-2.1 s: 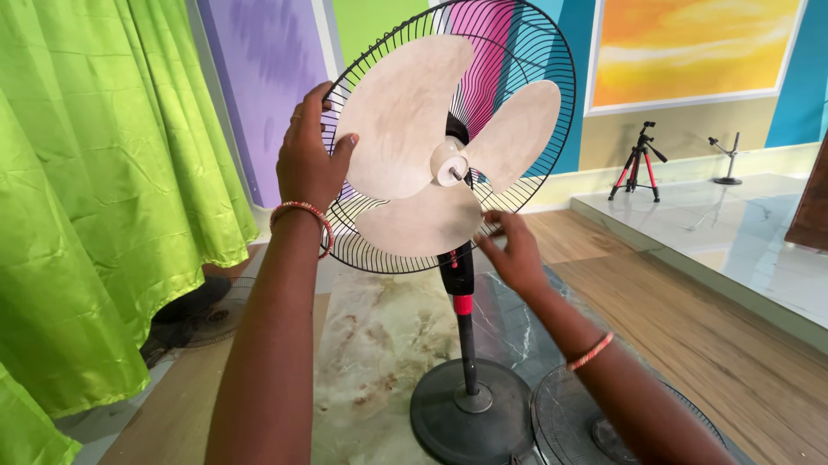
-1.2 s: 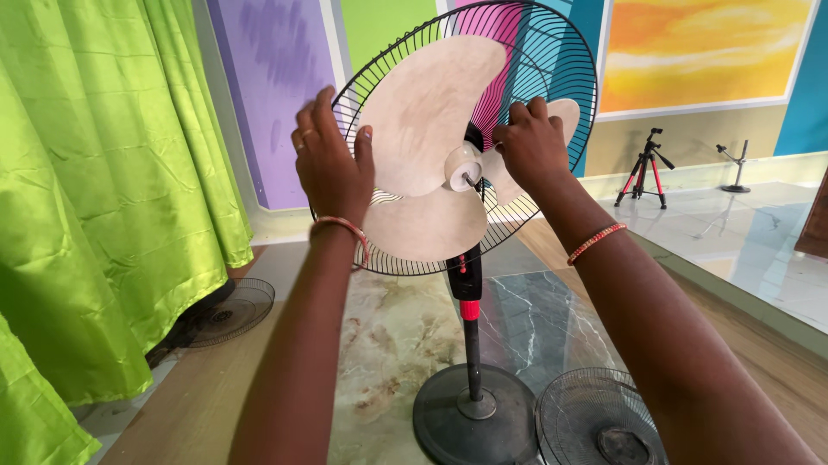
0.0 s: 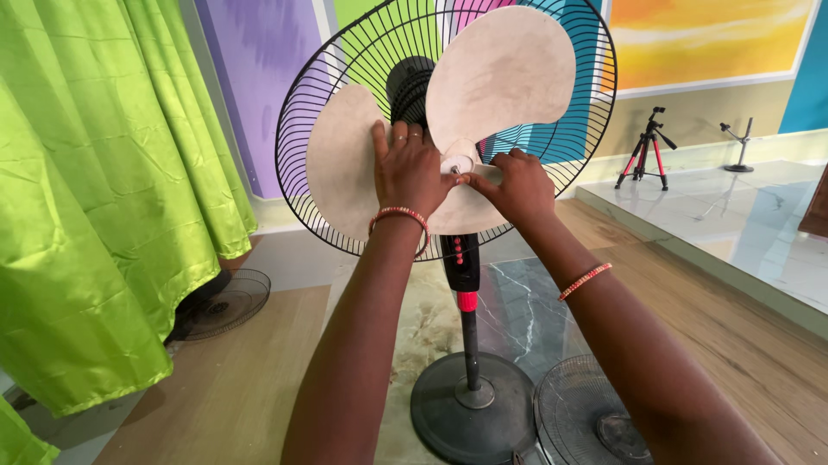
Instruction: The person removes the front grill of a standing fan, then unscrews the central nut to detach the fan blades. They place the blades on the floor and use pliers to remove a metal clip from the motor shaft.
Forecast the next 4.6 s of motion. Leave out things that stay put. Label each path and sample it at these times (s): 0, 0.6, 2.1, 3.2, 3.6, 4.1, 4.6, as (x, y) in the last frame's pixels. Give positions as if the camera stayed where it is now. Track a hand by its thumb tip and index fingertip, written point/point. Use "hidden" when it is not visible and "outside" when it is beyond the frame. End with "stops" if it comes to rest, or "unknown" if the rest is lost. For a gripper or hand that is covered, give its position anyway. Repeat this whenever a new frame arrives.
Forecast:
white three-blade fan propeller: (455, 165) (457, 172) (459, 177) (458, 197) (466, 222) (489, 263) (491, 320)
left hand: (459, 179)/(426, 155) (452, 173)/(428, 163) (453, 182)/(431, 157) (457, 203)/(432, 175) (451, 227)/(428, 200) (388, 285)/(360, 262) (393, 347)/(398, 342)
right hand: (463, 182)/(495, 169) (464, 187)/(498, 176) (474, 185)/(503, 173) (503, 195)/(510, 194) (503, 224)/(515, 221) (526, 270)/(540, 268) (544, 337)/(557, 323)

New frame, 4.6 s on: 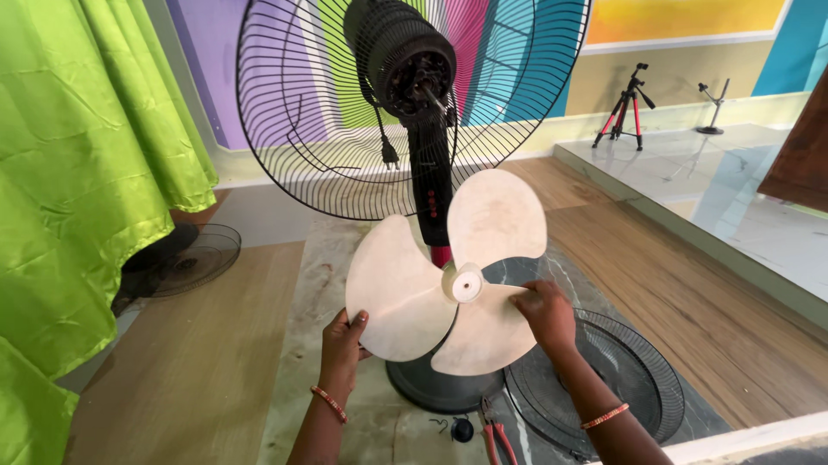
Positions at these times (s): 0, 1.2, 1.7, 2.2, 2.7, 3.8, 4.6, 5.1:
white three-blade fan propeller: (463, 283) (541, 324) (566, 340) (565, 341) (563, 346) (543, 381) stops
left hand: (364, 311)/(370, 306) (458, 365)/(459, 368) (492, 378)/(489, 386) (498, 378)/(499, 385) (505, 400)/(490, 383) (424, 407)/(415, 398) (337, 208)/(336, 183) (368, 94)/(381, 55)
right hand: (514, 300)/(527, 286) (583, 400)/(585, 401) (621, 422)/(621, 420) (633, 417)/(631, 416) (614, 423)/(613, 426) (542, 394)/(543, 394) (493, 301)/(490, 300) (422, 122)/(441, 97)

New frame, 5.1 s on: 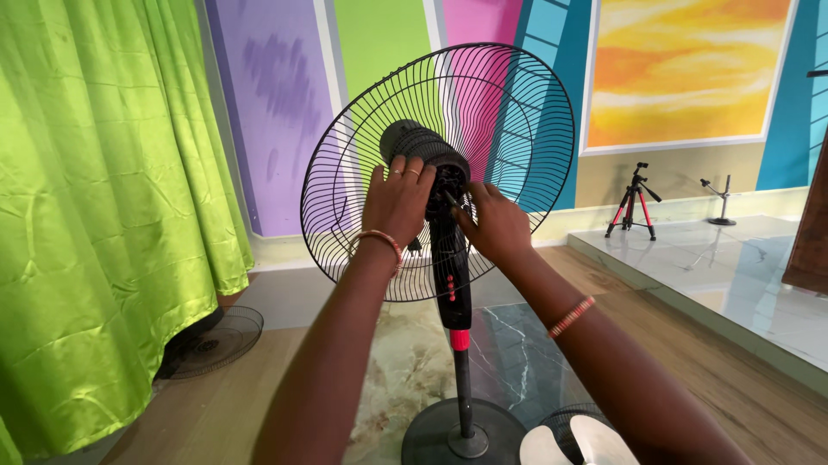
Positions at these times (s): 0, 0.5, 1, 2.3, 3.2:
left hand: (415, 193)/(427, 166) (377, 105)/(354, 77) (360, 107)/(346, 115) (372, 118)/(362, 119) (372, 118)/(362, 117)
right hand: (457, 214)/(471, 195) (426, 212)/(456, 189) (423, 203)/(454, 197) (441, 192)/(459, 225) (433, 210)/(461, 208)

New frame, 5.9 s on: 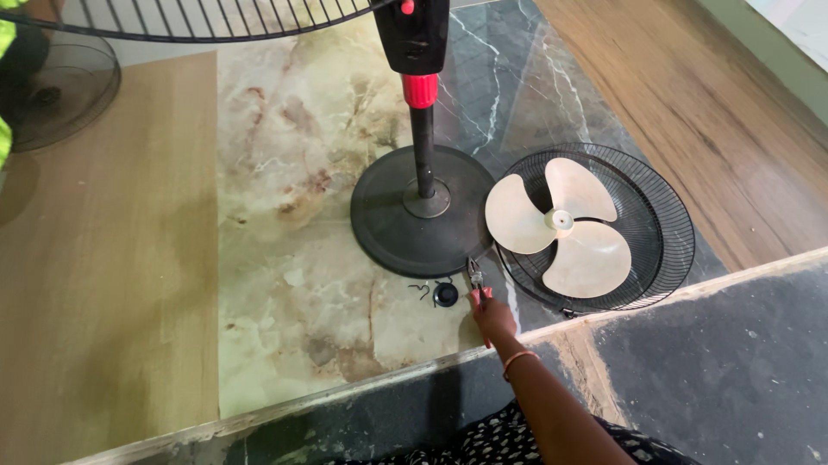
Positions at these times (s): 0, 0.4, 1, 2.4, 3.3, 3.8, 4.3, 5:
red-handled pliers: (479, 291) (484, 289) (428, 245) outside outside outside outside outside
right hand: (476, 303)/(483, 307) (483, 292)/(490, 302) (449, 252)/(454, 279) (512, 25)/(457, 1) outside outside outside outside

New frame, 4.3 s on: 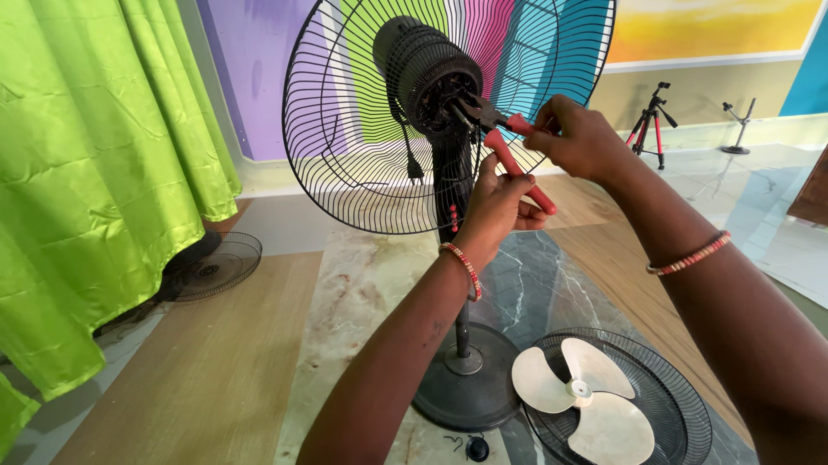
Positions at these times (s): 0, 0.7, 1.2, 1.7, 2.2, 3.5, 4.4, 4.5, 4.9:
red-handled pliers: (506, 133) (514, 122) (506, 115) (516, 117) (514, 117) (511, 147) (426, 264) (435, 264) (467, 206)
black standing fan with rear grill: (452, 204) (452, 204) (450, 205) (452, 205) (451, 209) (451, 208) (455, 211) (455, 209) (461, 220)
left hand: (530, 178)/(518, 161) (533, 173)/(527, 149) (340, 32)/(302, 4) (325, 10)/(311, 16) (333, 19)/(317, 27) (341, 20)/(328, 26) (335, 30)/(325, 33) (334, 28)/(324, 33) (343, 74)/(317, 18)
right hand: (528, 144)/(547, 129) (521, 178)/(552, 115) (510, 134)/(548, 110) (526, 160)/(563, 116) (517, 165)/(555, 105) (506, 188)/(539, 153) (435, 263)/(423, 284) (445, 261)/(436, 280) (483, 226)/(477, 223)

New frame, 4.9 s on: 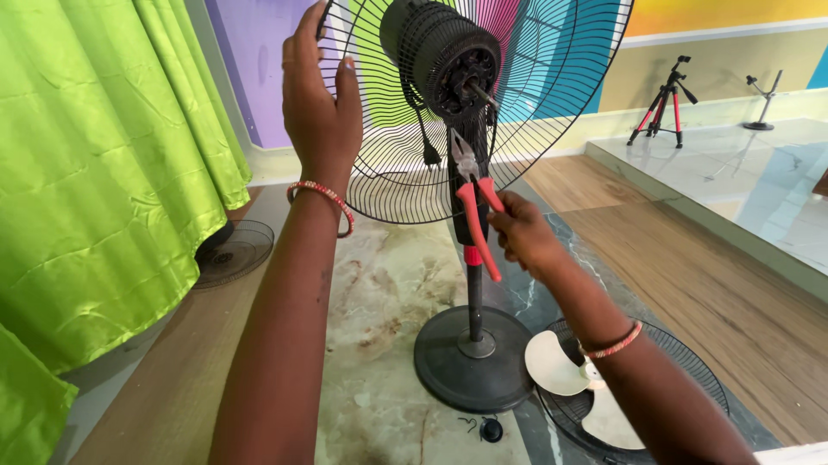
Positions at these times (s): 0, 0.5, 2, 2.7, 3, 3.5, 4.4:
red-handled pliers: (475, 194) (475, 170) (464, 154) (474, 150) (468, 137) (473, 132) (565, 200)
left hand: (346, 64)/(318, 10) (481, 211)/(469, 192) (467, 193)/(465, 190) (470, 173)/(477, 172) (409, 135)/(382, 108) (306, 135)/(319, 101) (321, 141)/(335, 105)
right hand: (491, 214)/(485, 211) (491, 191)/(483, 183) (491, 172)/(479, 157) (473, 202)/(508, 131) (464, 196)/(489, 132) (481, 189)/(496, 120) (560, 224)/(562, 206)

